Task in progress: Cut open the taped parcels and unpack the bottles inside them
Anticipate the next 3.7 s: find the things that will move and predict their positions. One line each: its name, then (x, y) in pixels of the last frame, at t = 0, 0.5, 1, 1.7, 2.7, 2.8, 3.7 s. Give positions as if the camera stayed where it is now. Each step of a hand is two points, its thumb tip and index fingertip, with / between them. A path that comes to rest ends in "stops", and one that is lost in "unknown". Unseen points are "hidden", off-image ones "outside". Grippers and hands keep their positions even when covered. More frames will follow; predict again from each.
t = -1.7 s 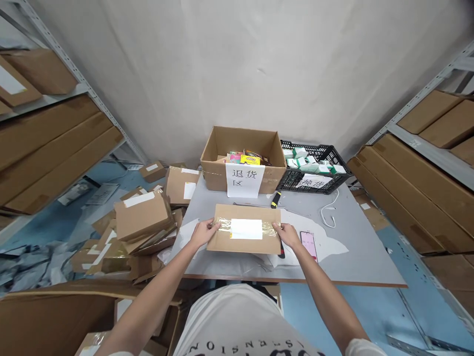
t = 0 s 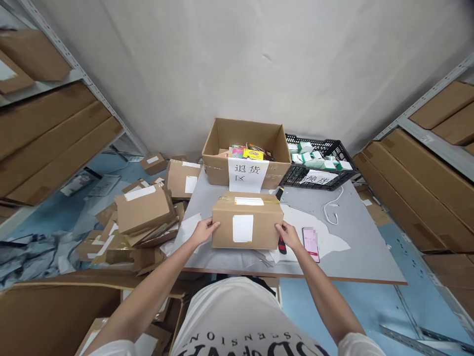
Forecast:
red and black box cutter: (281, 244) (281, 244) (281, 244) (281, 244) (281, 244) (281, 244) (283, 234)
left hand: (219, 224)/(221, 222) (225, 209)/(225, 208) (221, 209)/(224, 211) (220, 237)/(222, 232) (219, 215)/(218, 220) (220, 217)/(220, 218) (220, 222)/(213, 211)
right hand: (276, 226)/(274, 226) (274, 209)/(274, 217) (273, 209)/(272, 219) (266, 241)/(267, 234) (276, 219)/(276, 228) (274, 220)/(275, 227) (277, 242)/(281, 237)

